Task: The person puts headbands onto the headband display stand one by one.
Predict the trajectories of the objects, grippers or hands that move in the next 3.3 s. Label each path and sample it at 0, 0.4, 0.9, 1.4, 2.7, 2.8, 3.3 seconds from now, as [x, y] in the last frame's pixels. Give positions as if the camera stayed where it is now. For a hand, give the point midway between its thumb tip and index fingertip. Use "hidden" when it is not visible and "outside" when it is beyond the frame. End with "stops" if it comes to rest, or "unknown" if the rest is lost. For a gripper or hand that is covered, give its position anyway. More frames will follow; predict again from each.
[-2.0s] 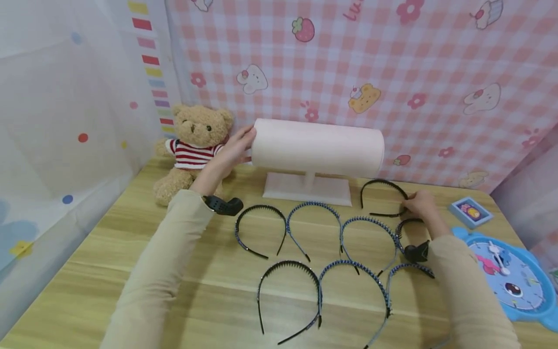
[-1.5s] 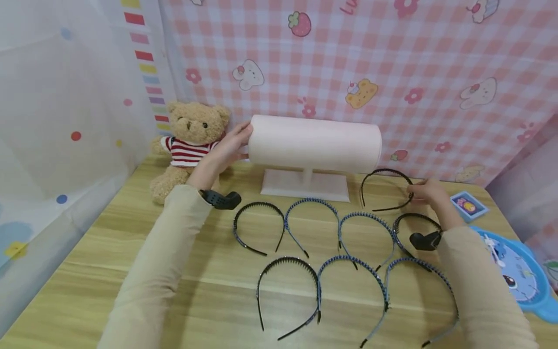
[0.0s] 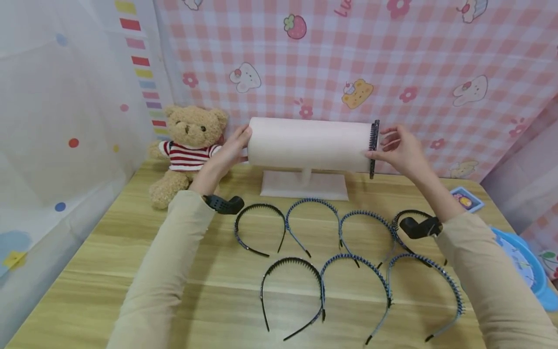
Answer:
black toothed headband: [374, 147] [376, 149] [367, 148] [368, 148] [326, 144] [320, 144] [297, 143]
right hand: [367, 144] [369, 139] [359, 144] [362, 141] [319, 140] [313, 140] [292, 139]

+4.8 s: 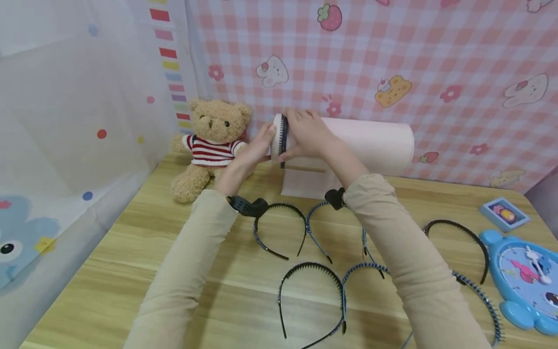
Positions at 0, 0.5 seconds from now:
right hand: [279, 137] [297, 129]

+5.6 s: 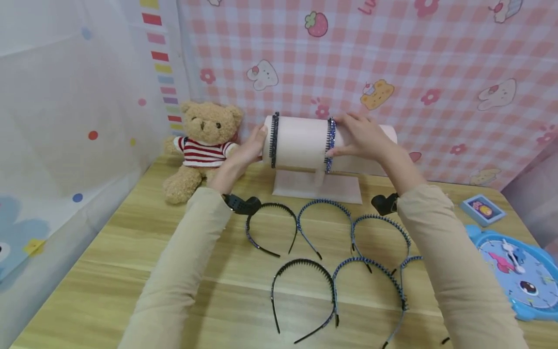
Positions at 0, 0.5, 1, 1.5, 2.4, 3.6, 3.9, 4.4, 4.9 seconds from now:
black headband with blue rhinestones: [330, 145] [314, 143] [296, 142] [288, 141] stops
blue beaded headband: [381, 241] [381, 241] [381, 241] [381, 241] [381, 241] [403, 226] [412, 230] [415, 210] [410, 173]
right hand: [327, 138] [313, 134] [294, 136] [285, 137] [390, 178] [409, 212] [424, 224] [418, 209] [394, 177]

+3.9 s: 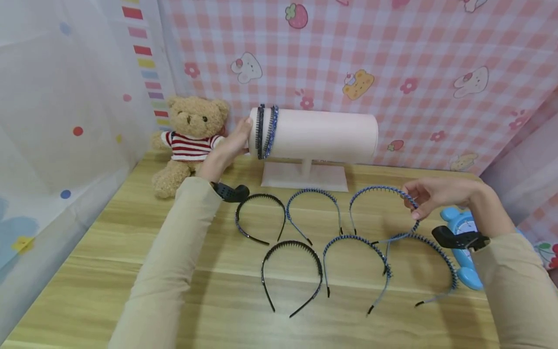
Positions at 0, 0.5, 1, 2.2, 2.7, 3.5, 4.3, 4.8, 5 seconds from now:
blue beaded headband: [385, 212] [387, 194] [382, 159] [368, 138] [355, 139] [333, 138] [305, 137] [291, 137] [288, 137]
right hand: [403, 208] [398, 195] [375, 166] [363, 135] [348, 135] [324, 136] [299, 131] [285, 132] [282, 132]

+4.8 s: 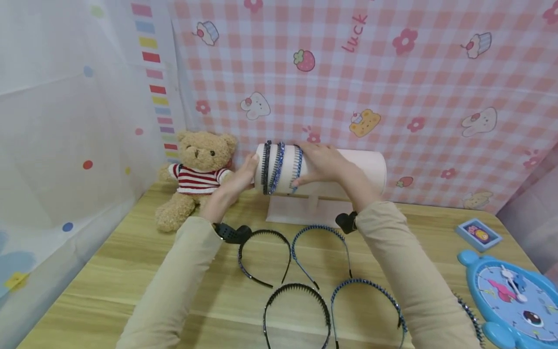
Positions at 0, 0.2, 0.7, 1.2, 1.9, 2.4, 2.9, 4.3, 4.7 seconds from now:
light blue beaded headband: [321, 253] [321, 253] [321, 253] [321, 253] [320, 253] [328, 237] [368, 230] [377, 175] [370, 175]
right hand: [292, 163] [288, 164] [304, 159] [377, 171] [337, 237] [349, 227] [386, 221] [381, 165] [360, 168]

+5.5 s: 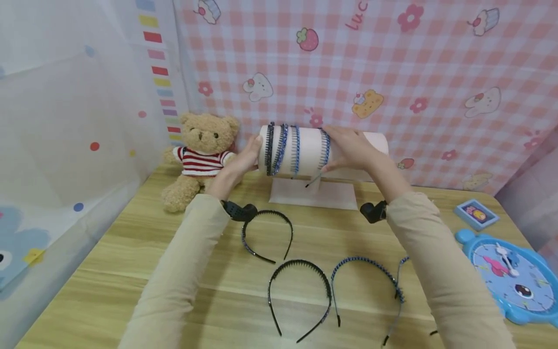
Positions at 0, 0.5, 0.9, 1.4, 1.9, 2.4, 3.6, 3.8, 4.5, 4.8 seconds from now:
light blue beaded headband: [324, 154] [314, 153] stops
black headband with blue rhinestones: [268, 235] [268, 235] [268, 235] [268, 235] [268, 236] [277, 226] [393, 197] [393, 178] [383, 156] [383, 156]
right hand: [319, 150] [309, 149] [307, 149] [289, 175] [284, 217] [297, 214] [389, 198] [383, 184] [375, 166] [373, 154]

